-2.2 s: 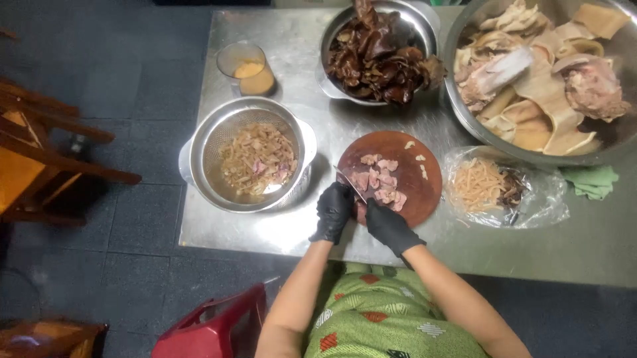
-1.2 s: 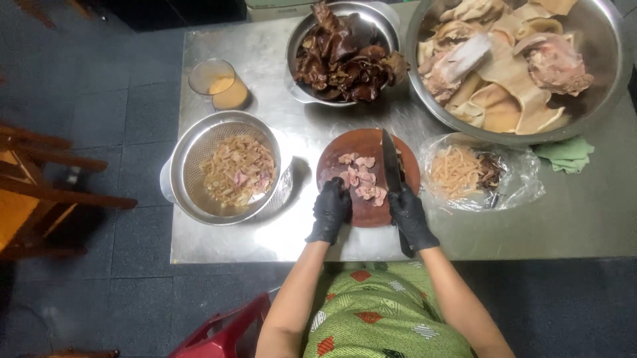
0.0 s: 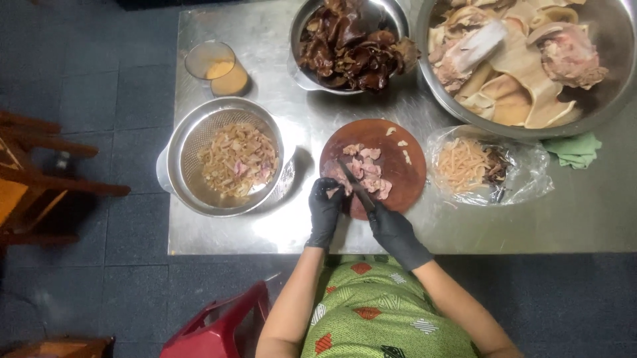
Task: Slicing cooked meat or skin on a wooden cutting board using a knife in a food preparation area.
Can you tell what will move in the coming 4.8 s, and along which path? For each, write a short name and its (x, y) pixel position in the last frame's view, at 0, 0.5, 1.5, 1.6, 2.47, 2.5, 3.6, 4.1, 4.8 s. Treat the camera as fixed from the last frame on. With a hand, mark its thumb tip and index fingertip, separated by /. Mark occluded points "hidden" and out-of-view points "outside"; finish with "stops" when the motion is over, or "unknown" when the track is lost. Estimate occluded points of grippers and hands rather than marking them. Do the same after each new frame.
kitchen knife with black handle: (362, 194) (357, 195) (370, 184) (387, 175) (408, 177) stops
handful of chopped pink meat: (349, 175) (349, 175) (345, 176) (354, 172) (309, 155) (296, 151) hidden hidden hidden
handful of chopped pink meat: (371, 172) (371, 172) (371, 172) (371, 172) (371, 172) (371, 172) (372, 168) (374, 178) (257, 139)
left hand: (343, 188)/(336, 182) (336, 197)/(333, 190) (361, 188)/(343, 178) (363, 183)/(342, 158) (305, 145)/(311, 134) (293, 145)/(300, 132) (389, 182)/(371, 141) (397, 172)/(385, 174) (281, 134)/(280, 137)
right hand: (367, 215)/(370, 204) (363, 217)/(366, 206) (372, 203)/(374, 193) (384, 196)/(386, 191) (400, 181)/(399, 183) (401, 182)/(399, 183) (399, 180)/(398, 181) (408, 178)/(408, 173) (403, 188)/(413, 172)

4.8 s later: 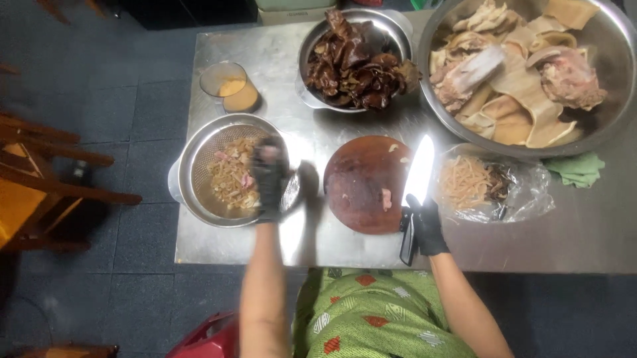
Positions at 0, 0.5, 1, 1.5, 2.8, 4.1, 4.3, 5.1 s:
kitchen knife with black handle: (415, 192) (418, 192) (417, 192) (417, 192) (417, 191) (370, 204) (366, 197) (378, 185)
handful of chopped pink meat: (267, 154) (253, 164) (253, 164) hidden hidden hidden hidden hidden
left hand: (290, 150)/(289, 153) (320, 163)/(327, 170) (319, 176)/(320, 181) (264, 166)/(261, 166) (353, 170)/(351, 162) (356, 176)/(352, 179) (355, 174)/(351, 178) (365, 172)/(354, 167)
right hand: (409, 204)/(419, 189) (410, 194)/(418, 191) (407, 206)/(418, 190) (409, 204)/(423, 186) (408, 200)/(411, 188) (367, 218)/(371, 208) (366, 211)/(369, 211) (374, 200)/(374, 188)

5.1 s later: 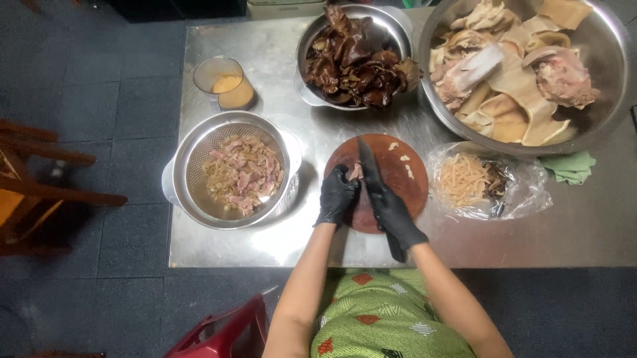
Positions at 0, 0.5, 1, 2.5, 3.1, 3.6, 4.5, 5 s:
kitchen knife with black handle: (375, 185) (399, 188) (401, 188) (367, 190) (361, 192) (364, 196) (388, 188) (395, 193)
left hand: (362, 171)/(350, 167) (372, 172)/(368, 170) (237, 179)/(236, 154) (248, 167)/(252, 163) (350, 194)/(344, 182) (311, 180)/(324, 189) (270, 165)/(259, 146) (355, 201)/(357, 189)
right hand: (372, 200)/(371, 187) (394, 196)/(394, 203) (397, 193)/(394, 191) (365, 203)/(365, 211) (359, 211)/(363, 202) (371, 195)/(367, 202) (391, 201)/(386, 205) (390, 196)/(386, 200)

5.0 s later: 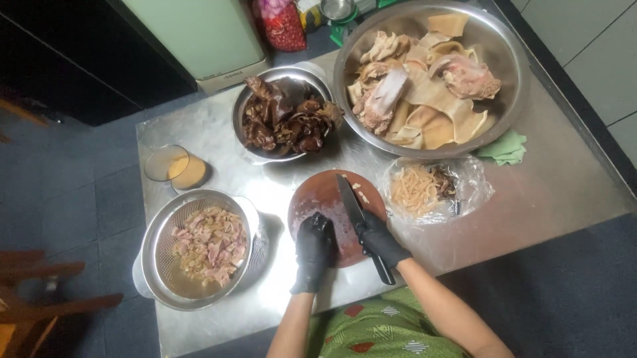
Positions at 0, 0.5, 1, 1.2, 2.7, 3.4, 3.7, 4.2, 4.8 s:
kitchen knife with black handle: (357, 219) (360, 217) (343, 217) (333, 184) hidden (342, 218) (345, 216) (402, 222) (336, 229)
large sheet of tan cooked skin: (438, 97) (438, 97) (438, 97) (438, 97) (423, 53) (422, 37) (396, 70) (330, 216) (330, 225)
left hand: (327, 235)/(325, 224) (316, 231)/(314, 232) (353, 160)/(354, 146) (412, 118)/(414, 99) (421, 6)/(414, 14) (405, 16)/(405, 8) (375, 36)/(374, 33) (323, 202)/(333, 190) (312, 232)/(306, 221)
right hand: (353, 223)/(352, 227) (358, 235)/(355, 226) (344, 219)/(346, 202) (356, 211)/(352, 211) unknown

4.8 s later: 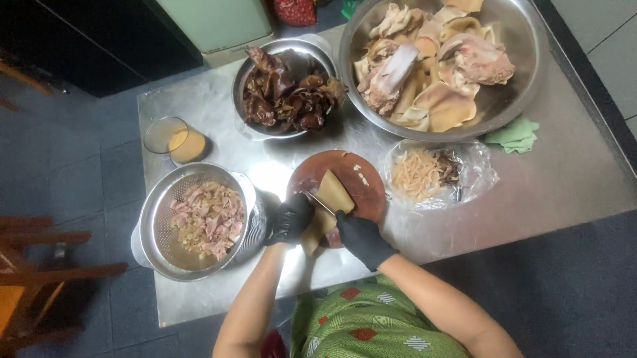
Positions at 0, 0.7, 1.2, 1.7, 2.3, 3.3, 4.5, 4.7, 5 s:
kitchen knife with black handle: (328, 210) (320, 199) (335, 198) (350, 197) (332, 209) (304, 197) (310, 198) (303, 193) (307, 191)
large sheet of tan cooked skin: (325, 207) (329, 194) (307, 202) (319, 202) (322, 206) (314, 192) (323, 192) (314, 189) (315, 182)
left hand: (307, 213)/(301, 202) (297, 228)/(304, 203) (310, 182)/(309, 173) (322, 197)/(313, 179) (305, 209)/(298, 206) (315, 212)/(310, 206) (274, 229)/(265, 224) (312, 213)/(309, 211) (300, 208)/(302, 211)
right hand: (341, 227)/(339, 217) (329, 219)/(333, 214) (338, 197)/(332, 203) (353, 212)/(358, 206) (335, 222)/(340, 209) (313, 200)/(314, 210) (322, 214)/(320, 208) (315, 193)/(309, 214) (320, 213)/(322, 196)

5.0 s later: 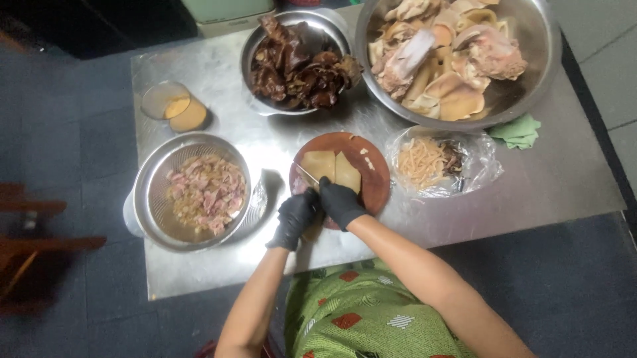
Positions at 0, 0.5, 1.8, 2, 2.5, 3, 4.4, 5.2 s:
kitchen knife with black handle: (314, 179) (322, 189) (416, 202) (413, 205) (395, 207) (348, 194) (319, 172) (311, 181)
large sheet of tan cooked skin: (324, 171) (283, 181) (332, 189) (332, 189) (315, 186) (321, 183) (319, 165) (317, 172)
smaller piece of tan cooked skin: hidden (341, 177) (356, 148) (412, 68) (465, 84) stops
left hand: (303, 197)/(305, 200) (276, 157)/(275, 149) (350, 123)/(351, 127) (400, 74)/(402, 56) (312, 182)/(297, 162) (311, 191)/(302, 177) (315, 182)/(318, 180) (309, 189)/(301, 181)
right hand: (326, 203)/(328, 186) (329, 202)/(330, 191) (410, 213)/(418, 203) (410, 213)/(418, 203) (393, 221)/(395, 208) (357, 215)/(358, 197) (335, 191)/(335, 188) (331, 202)/(331, 191)

